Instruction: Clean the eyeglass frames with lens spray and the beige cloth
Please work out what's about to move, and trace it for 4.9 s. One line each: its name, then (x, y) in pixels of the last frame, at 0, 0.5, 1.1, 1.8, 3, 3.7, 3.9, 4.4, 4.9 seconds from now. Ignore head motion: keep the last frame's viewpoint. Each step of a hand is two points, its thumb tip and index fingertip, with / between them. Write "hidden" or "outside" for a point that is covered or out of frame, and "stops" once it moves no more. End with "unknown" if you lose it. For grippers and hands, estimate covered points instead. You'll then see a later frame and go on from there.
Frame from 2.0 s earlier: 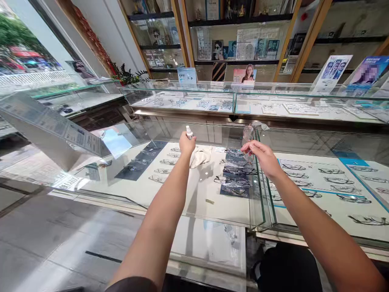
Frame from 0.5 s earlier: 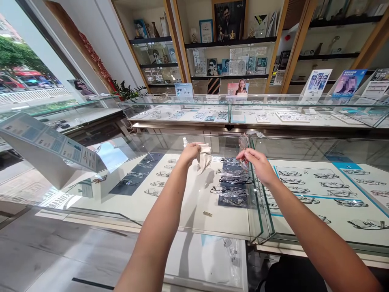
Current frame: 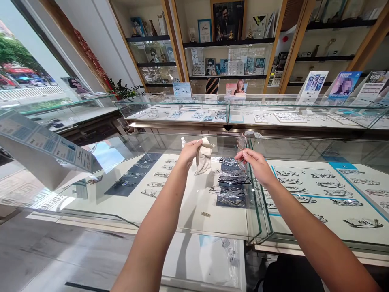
beige cleaning cloth: (204, 157) (213, 154) (232, 142) (238, 143) (236, 148) (238, 148) (237, 148) (238, 147) (242, 146)
thin metal-rimmed eyeglasses: (243, 144) (242, 143) (239, 147) (237, 147) (236, 145) (239, 147) (237, 146) (235, 145) (225, 142)
left hand: (205, 139)/(204, 144) (210, 137)/(208, 141) (229, 144)/(222, 145) (237, 150)/(227, 140) (238, 160)/(235, 149) (241, 156)/(237, 156) (241, 157)/(235, 158) (242, 157)/(235, 155) (235, 149)/(230, 143)
right hand: (243, 152)/(238, 160) (242, 153)/(236, 162) (240, 153)/(235, 161) (239, 156)/(234, 166) (238, 159)/(234, 170) (239, 158)/(236, 168) (239, 159)/(234, 169) (239, 158)/(232, 166) (239, 160)/(232, 156)

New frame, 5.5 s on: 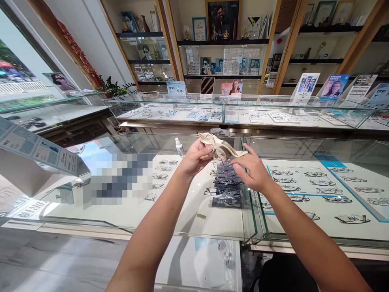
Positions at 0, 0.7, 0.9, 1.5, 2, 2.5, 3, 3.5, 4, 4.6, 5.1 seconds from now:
beige cleaning cloth: (221, 148) (233, 146) (235, 148) (233, 154) (223, 148) (228, 149) (227, 152) (228, 153) (224, 153) (233, 153) (235, 159)
thin metal-rimmed eyeglasses: (219, 149) (220, 144) (222, 146) (222, 148) (223, 147) (228, 148) (229, 154) (230, 154) (230, 155) (250, 144) (239, 145)
left hand: (215, 147)/(213, 142) (228, 151)/(224, 146) (230, 155)/(227, 148) (230, 152)/(226, 148) (231, 153)/(227, 147) (237, 157)/(234, 151) (230, 151)/(233, 156) (230, 149)/(232, 157) (232, 150)/(230, 154) (230, 152)/(235, 157) (240, 157)/(238, 165)
right hand: (234, 166)/(228, 170) (254, 150)/(259, 158) (257, 148)/(262, 153) (266, 144)/(263, 158) (236, 159)/(235, 163) (233, 158)/(234, 164) (233, 160)/(233, 167) (234, 162)/(233, 169) (229, 164)/(231, 171) (254, 144)/(251, 147) (242, 151)/(238, 154)

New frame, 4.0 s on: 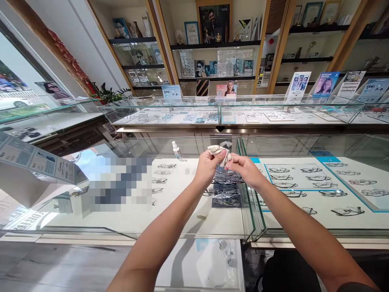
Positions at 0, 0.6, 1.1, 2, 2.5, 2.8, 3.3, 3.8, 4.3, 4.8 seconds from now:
beige cleaning cloth: (219, 153) (229, 153) (230, 159) (232, 162) (234, 160) (232, 160) (235, 160) (230, 158) (230, 159) (238, 161)
thin metal-rimmed eyeglasses: (226, 156) (244, 144) (233, 146) (235, 146) (238, 147) (237, 146) (240, 147) (238, 147) (236, 147) (257, 139)
left hand: (227, 151)/(225, 154) (226, 153)/(231, 157) (235, 157)/(234, 164) (235, 154)/(239, 153) (242, 162)/(240, 156) (238, 158)/(237, 156) (240, 162)/(239, 155) (233, 154)/(236, 154) (232, 152)/(236, 155) (214, 144)/(214, 146)
right hand: (225, 164)/(227, 171) (247, 144)/(245, 147) (236, 151)/(233, 154) (235, 151)/(233, 153) (238, 148)/(236, 151) (235, 150)/(232, 153) (240, 149)/(236, 152) (237, 150)/(234, 153) (232, 153)/(229, 154) (255, 139)/(251, 143)

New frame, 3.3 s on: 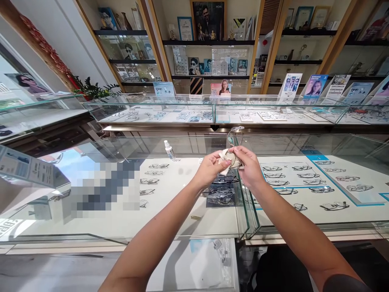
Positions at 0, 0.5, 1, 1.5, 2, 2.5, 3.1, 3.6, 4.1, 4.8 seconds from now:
small white spray bottle: (170, 150) (170, 150) (170, 150) (170, 150) (170, 150) (169, 149) (186, 148) (190, 150) (179, 149) (178, 146)
beige cleaning cloth: (229, 160) (224, 158) (224, 159) (232, 160) (251, 154) (247, 166) (243, 176) (242, 179) (244, 176) (247, 175)
thin metal-rimmed eyeglasses: (233, 146) (232, 146) (229, 147) (250, 138) (265, 130) (262, 133) (247, 141) (242, 142) (245, 140) (245, 139)
left hand: (234, 161)/(233, 155) (227, 153)/(230, 154) (226, 152)/(229, 154) (207, 143)/(208, 145) (173, 144)/(155, 140) (176, 146)/(172, 146) (175, 130)/(194, 153) (187, 136)/(196, 150) (185, 148)/(183, 153) (191, 143)/(171, 130)
right hand: (234, 149)/(230, 151) (231, 149)/(227, 152) (226, 153)/(223, 154) (249, 139)/(245, 142) (265, 132)/(260, 133) (263, 134)/(259, 136) (245, 144)/(241, 148) (240, 145)/(237, 151) (246, 141)/(242, 148) (248, 142)/(245, 149)

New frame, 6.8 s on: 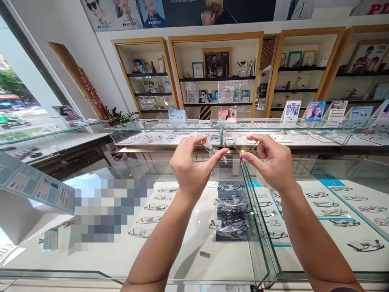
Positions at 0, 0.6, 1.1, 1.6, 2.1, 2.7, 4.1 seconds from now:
beige cleaning cloth: (262, 166) (264, 162) (268, 161) (269, 161) (270, 162) (271, 167) (270, 166)
left hand: (227, 150)/(209, 140) (226, 150)/(207, 138) (226, 149)/(210, 137) (226, 149)/(212, 136) (227, 149)/(211, 135) (226, 149)/(212, 135) (225, 147)/(215, 133)
right hand: (241, 154)/(247, 140) (241, 154)/(252, 149) (243, 151)/(255, 135) (245, 150)/(255, 140) (246, 149)/(254, 140) (244, 151)/(255, 144) (244, 150)/(252, 139)

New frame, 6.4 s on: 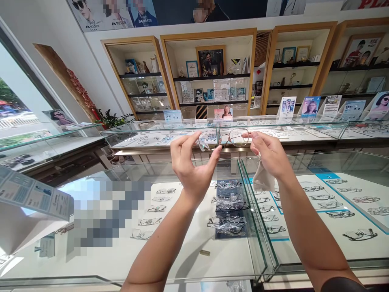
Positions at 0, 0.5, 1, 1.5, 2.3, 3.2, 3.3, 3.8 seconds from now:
beige cleaning cloth: (263, 177) (266, 181) (265, 178) (262, 177) (261, 183) (257, 177) (246, 165) hidden
thin metal-rimmed eyeglasses: (224, 139) (221, 138) (226, 138) (225, 140) (228, 156) (230, 147) (228, 145) (229, 154)
left hand: (218, 148)/(202, 133) (214, 144)/(203, 129) (220, 147)/(203, 131) (219, 147)/(206, 132) (232, 165)/(230, 143) (231, 152)/(227, 156) (236, 155)/(233, 158) (232, 155)/(227, 162)
right hand: (251, 133)/(249, 150) (250, 136)/(246, 153) (252, 133)/(262, 155) (252, 137)/(241, 145) (233, 160)/(236, 165) (231, 152)/(233, 153) (229, 152)/(233, 152) (234, 152)/(233, 160)

